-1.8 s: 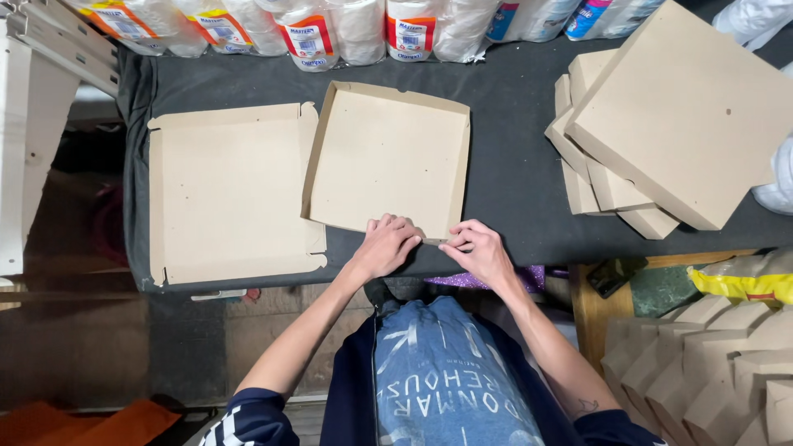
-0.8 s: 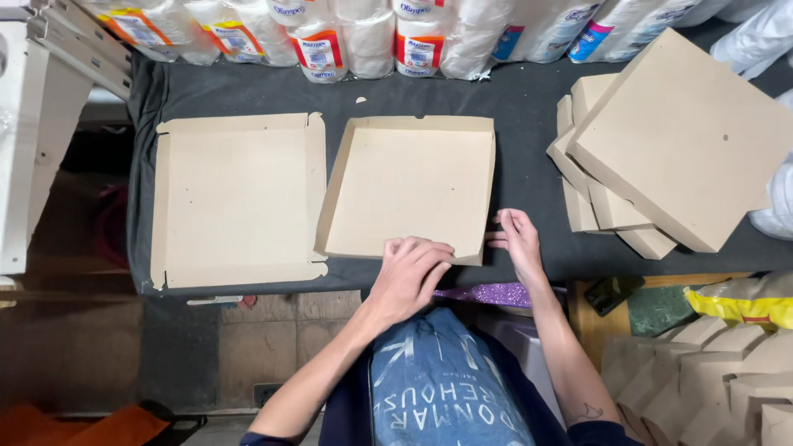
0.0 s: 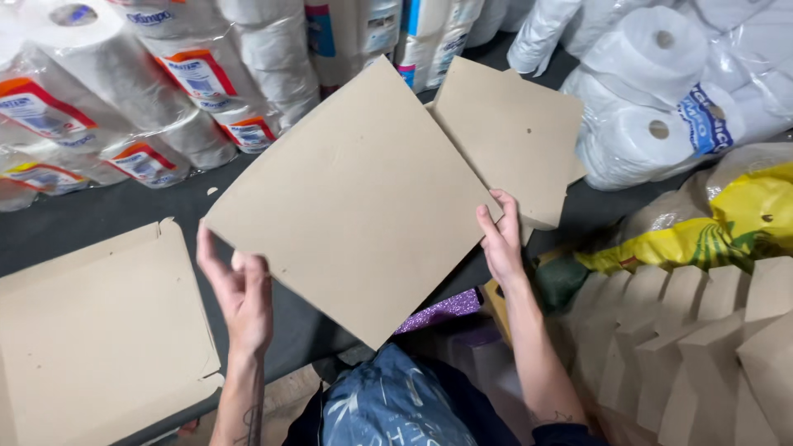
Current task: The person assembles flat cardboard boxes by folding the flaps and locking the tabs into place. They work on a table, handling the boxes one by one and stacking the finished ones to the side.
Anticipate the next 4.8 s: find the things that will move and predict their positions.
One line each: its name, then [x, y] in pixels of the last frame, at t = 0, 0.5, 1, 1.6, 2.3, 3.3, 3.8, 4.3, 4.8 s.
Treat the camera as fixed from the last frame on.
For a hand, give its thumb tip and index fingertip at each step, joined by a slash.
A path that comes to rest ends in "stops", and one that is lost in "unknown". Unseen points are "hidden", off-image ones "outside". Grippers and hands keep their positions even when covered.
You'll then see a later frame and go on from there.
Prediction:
brown cardboard box: [356, 204] [494, 140] [507, 138] [497, 141] stops
brown cardboard box: [99, 341] [99, 341] [99, 341] [109, 345] [103, 339] [101, 341] [245, 298] [294, 255] [286, 249]
left hand: [249, 264]/[207, 236] [420, 131]/[396, 108] [369, 206]/[360, 194] [218, 399]/[202, 385] [213, 397]/[200, 396] [187, 444]/outside [76, 404]/[112, 372] [141, 319]/[126, 320] [235, 313]/[247, 292]
right hand: [484, 205]/[491, 193] [608, 132]/[612, 143] [556, 170]/[568, 167] [275, 359]/[262, 353] [221, 393]/[211, 378] [120, 366]/[130, 330] [296, 300]/[294, 255] [374, 235]/[378, 222] [378, 298]/[368, 288]

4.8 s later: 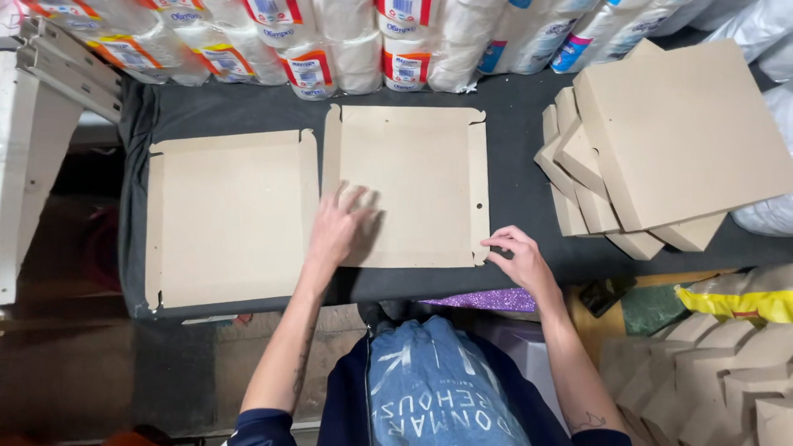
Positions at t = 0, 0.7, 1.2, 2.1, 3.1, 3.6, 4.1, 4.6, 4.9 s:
brown cardboard box: [405, 186] [412, 181] [409, 181] [400, 183] [409, 186] [422, 196] [425, 189] [402, 182] [401, 184]
left hand: [357, 227]/[373, 212] [458, 245]/[453, 253] [434, 244]/[436, 249] [403, 265]/[394, 256] [369, 243]/[372, 239] [379, 254]/[368, 243] [399, 256]/[386, 249] [418, 264]/[409, 267] [420, 260]/[414, 265]
right hand: [489, 257]/[484, 244] [478, 254]/[476, 246] [476, 254]/[471, 237] [418, 286]/[421, 282] [483, 259]/[482, 259] [406, 303]/[406, 285] [403, 299]/[410, 289] [436, 276]/[442, 275] [435, 274]/[442, 276]

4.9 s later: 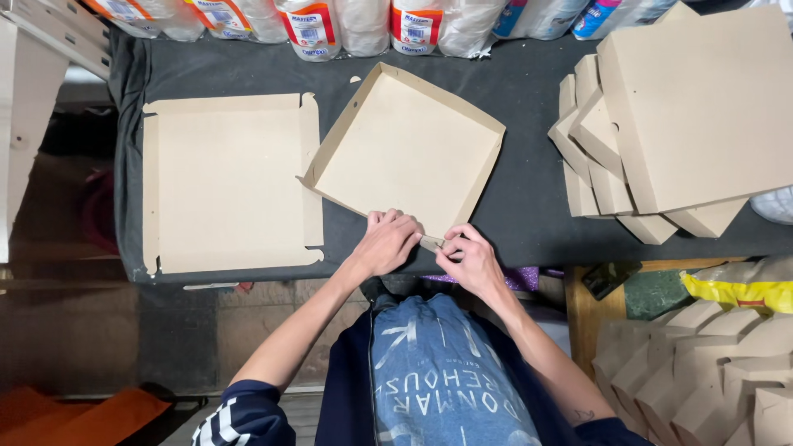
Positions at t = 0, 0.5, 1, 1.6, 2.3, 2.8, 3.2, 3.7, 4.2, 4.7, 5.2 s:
brown cardboard box: [405, 156] [405, 154] [403, 153] [424, 156] [392, 149] [399, 150] [402, 156] [443, 151] [583, 145] [728, 93] [753, 87]
left hand: [422, 237]/[415, 242] [425, 237]/[419, 241] [429, 240]/[424, 240] [344, 209]/[353, 204] [402, 233]/[389, 226] [424, 234]/[413, 236] [410, 237]/[404, 235] [345, 227]/[353, 217] [462, 168]/[444, 117] [644, 103]/[612, 75] [658, 86]/[619, 78]
right hand: [436, 252]/[443, 253] [443, 257]/[443, 255] [437, 247]/[439, 250] [454, 243]/[448, 227] [418, 249]/[428, 248] [430, 242]/[436, 245] [472, 227]/[479, 223] [545, 183]/[539, 166] [732, 186]/[729, 185] outside outside

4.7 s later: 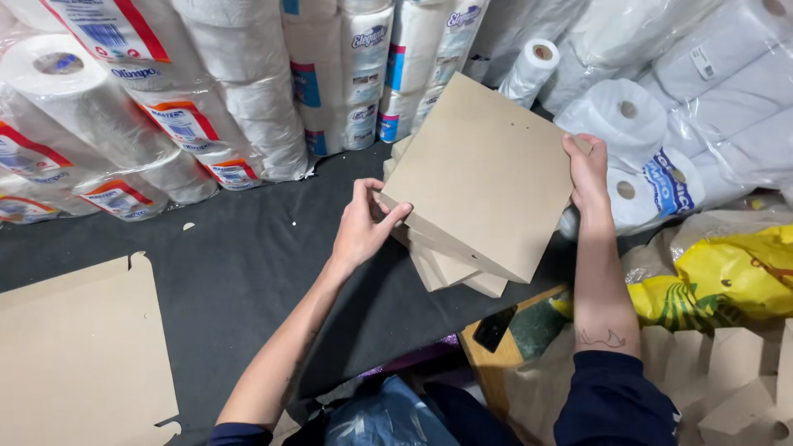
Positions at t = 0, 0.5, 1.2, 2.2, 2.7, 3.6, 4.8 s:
brown cardboard box: [481, 177] [499, 172] [505, 183] [494, 180] stops
left hand: [410, 209]/[383, 190] [408, 198]/[385, 194] [422, 207]/[408, 201] [325, 308]/[316, 294] outside/[147, 445] outside outside
right hand: [565, 133]/[581, 136] [570, 122]/[586, 115] [568, 131]/[581, 137] unknown

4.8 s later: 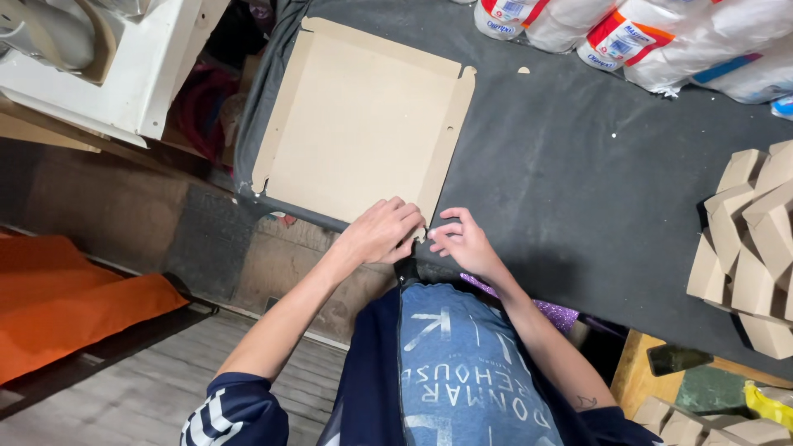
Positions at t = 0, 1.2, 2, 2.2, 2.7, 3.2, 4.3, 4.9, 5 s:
brown cardboard box: [363, 128] [534, 140] [514, 178] [513, 173] [513, 169] [516, 168] [511, 154] [514, 146] [522, 155]
left hand: [411, 245]/[413, 228] [448, 163]/[444, 140] [546, 283]/[555, 261] [565, 284]/[555, 274] [577, 268]/[563, 268] [562, 269]/[558, 268] [529, 259]/[514, 251] [551, 254]/[540, 251] [533, 273]/[542, 248]
right hand: [435, 234]/[443, 217] [651, 227]/[655, 219] [606, 292]/[606, 281] [604, 294]/[605, 289] [600, 285]/[605, 273] [594, 282]/[596, 266] [552, 287]/[556, 287] [574, 268]/[571, 269] [599, 266]/[597, 264]

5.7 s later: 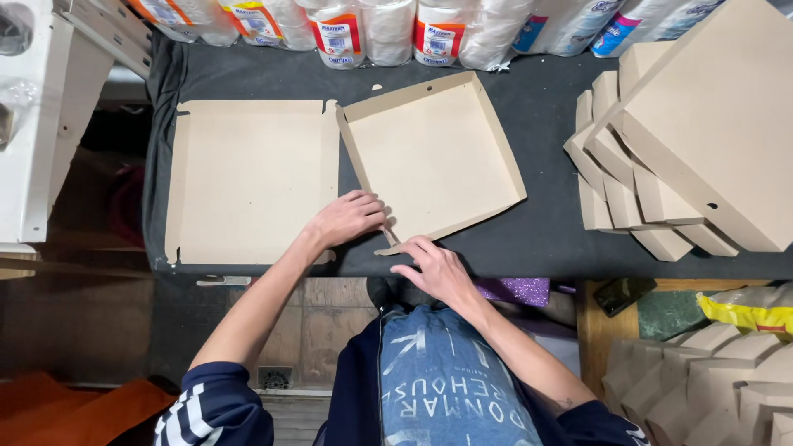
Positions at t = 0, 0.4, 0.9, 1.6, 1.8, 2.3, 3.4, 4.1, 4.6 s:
brown cardboard box: [431, 161] [402, 155] [397, 155] [414, 155] [417, 156] [421, 159] [432, 165] [425, 197] [758, 121]
left hand: [388, 228]/[380, 220] [424, 237]/[413, 233] [438, 232]/[431, 232] [332, 227]/[342, 213] [361, 224]/[354, 216] [422, 244]/[411, 240] [465, 251]/[460, 251] [292, 187]/[289, 153] [624, 39]/[623, 30]
right hand: [396, 267]/[400, 253] [444, 253]/[446, 255] [445, 241]/[451, 246] [489, 220]/[482, 211] [440, 240]/[432, 232] [427, 262]/[431, 260] [507, 213]/[505, 211] [543, 215]/[549, 193] outside

